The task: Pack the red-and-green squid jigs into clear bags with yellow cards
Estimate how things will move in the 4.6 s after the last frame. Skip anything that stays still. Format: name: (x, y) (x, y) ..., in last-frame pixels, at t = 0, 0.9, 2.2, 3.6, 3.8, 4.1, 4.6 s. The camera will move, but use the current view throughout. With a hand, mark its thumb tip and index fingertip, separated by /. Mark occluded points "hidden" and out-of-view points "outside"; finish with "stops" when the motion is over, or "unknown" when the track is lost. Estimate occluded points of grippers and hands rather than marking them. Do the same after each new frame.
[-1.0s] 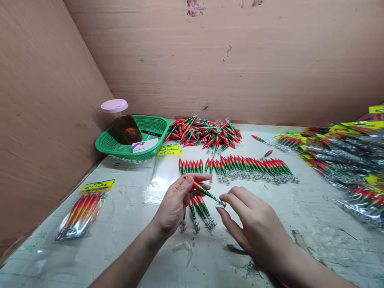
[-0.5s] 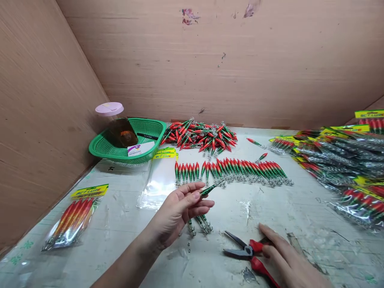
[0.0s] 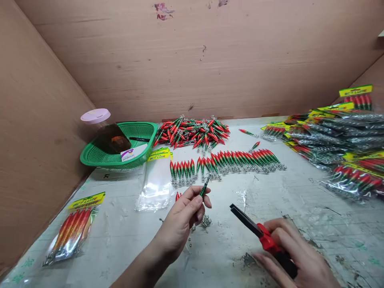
red-handled pliers: (265, 238) (252, 227) (255, 228) hidden hidden hidden (260, 223)
red-and-green squid jig: (203, 190) (209, 200) (195, 190) hidden hidden hidden (202, 206)
red-and-green squid jig: (247, 132) (247, 132) (247, 132) (247, 132) (249, 133) (252, 130) (217, 174)
red-and-green squid jig: (255, 146) (255, 146) (255, 146) (255, 146) (260, 141) (280, 136) (261, 169)
left hand: (203, 196)/(210, 192) (207, 209)/(218, 193) (198, 194)/(207, 190) (248, 137)/(247, 134) (256, 131)/(255, 127) (256, 127)/(254, 125) (221, 167)/(220, 162)
right hand: (262, 250)/(266, 249) (253, 238)/(251, 243) (256, 236)/(256, 241) (254, 146)/(252, 142) (257, 143)/(254, 140) (279, 138)/(278, 141) (270, 165)/(252, 159)

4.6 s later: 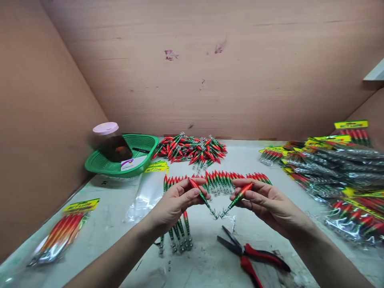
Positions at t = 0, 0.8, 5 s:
red-and-green squid jig: (201, 194) (188, 206) hidden
red-and-green squid jig: (239, 196) (202, 213) (197, 231)
left hand: (201, 189)/(205, 183) (187, 203)/(192, 191) (198, 229)/(205, 214)
right hand: (247, 192)/(235, 184) (206, 207)/(204, 192) unknown

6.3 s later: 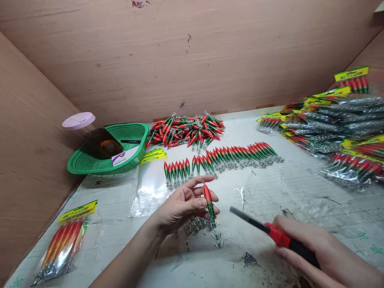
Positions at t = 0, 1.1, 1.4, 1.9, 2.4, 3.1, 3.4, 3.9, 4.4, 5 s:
red-handled pliers: (277, 234) (262, 201) stops
red-and-green squid jig: hidden hidden hidden hidden (182, 106) (187, 138) (184, 147) (189, 154) (220, 193) (218, 205)
red-and-green squid jig: hidden hidden hidden hidden (216, 124) (220, 121) (226, 123) (225, 135) (227, 158) (222, 181)
left hand: (208, 202)/(211, 182) (192, 141)/(190, 140) (190, 131)/(189, 127) (185, 119)/(182, 115) (182, 107)/(181, 109) (190, 143)/(186, 137) (185, 146)/(185, 142) (191, 149)/(194, 146) (223, 190)/(221, 175) (229, 177)/(224, 171)
right hand: (282, 238)/(275, 235) (260, 175)/(260, 175) (215, 124)/(214, 122) (208, 117)/(207, 112) (209, 122)/(210, 120) (228, 113)/(228, 117) (235, 115)/(233, 116) (230, 117)/(229, 123) (223, 136)/(222, 141) (218, 160)/(218, 161)

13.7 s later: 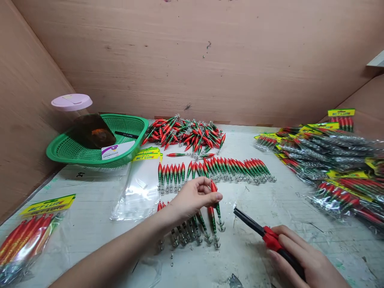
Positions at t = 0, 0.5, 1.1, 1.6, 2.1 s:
red-handled pliers: (269, 238) (274, 241) (282, 229) stops
red-and-green squid jig: (216, 199) (214, 205) (212, 211) stops
red-and-green squid jig: (176, 155) (176, 155) (179, 155) (182, 154) (204, 157)
red-and-green squid jig: hidden hidden hidden (222, 133) (244, 155)
left hand: (229, 199)/(217, 193) (224, 214)/(224, 201) (194, 149)/(192, 146) (181, 153)/(178, 150) (205, 158)/(199, 152)
right hand: (274, 252)/(269, 250) (264, 256)/(267, 242) (224, 149)/(226, 148) (220, 134)/(222, 133) (247, 151)/(241, 153)

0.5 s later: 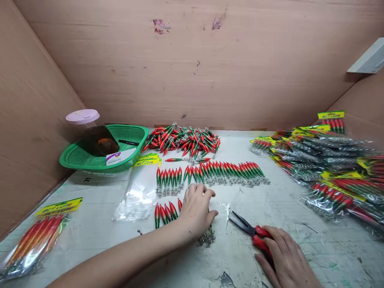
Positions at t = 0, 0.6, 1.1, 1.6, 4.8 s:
red-handled pliers: (257, 236) (256, 220) (256, 220) (256, 220) hidden
red-and-green squid jig: (174, 160) (177, 159) (179, 159) (192, 160) (213, 217)
red-and-green squid jig: hidden hidden (216, 138) (228, 158) (210, 208)
left hand: (216, 214)/(216, 202) (190, 153)/(188, 151) (178, 158)/(176, 155) (194, 161)/(191, 156) (227, 203)/(219, 201)
right hand: (255, 254)/(258, 241) (218, 153)/(219, 152) (215, 139)/(217, 138) (229, 153)/(227, 156) unknown

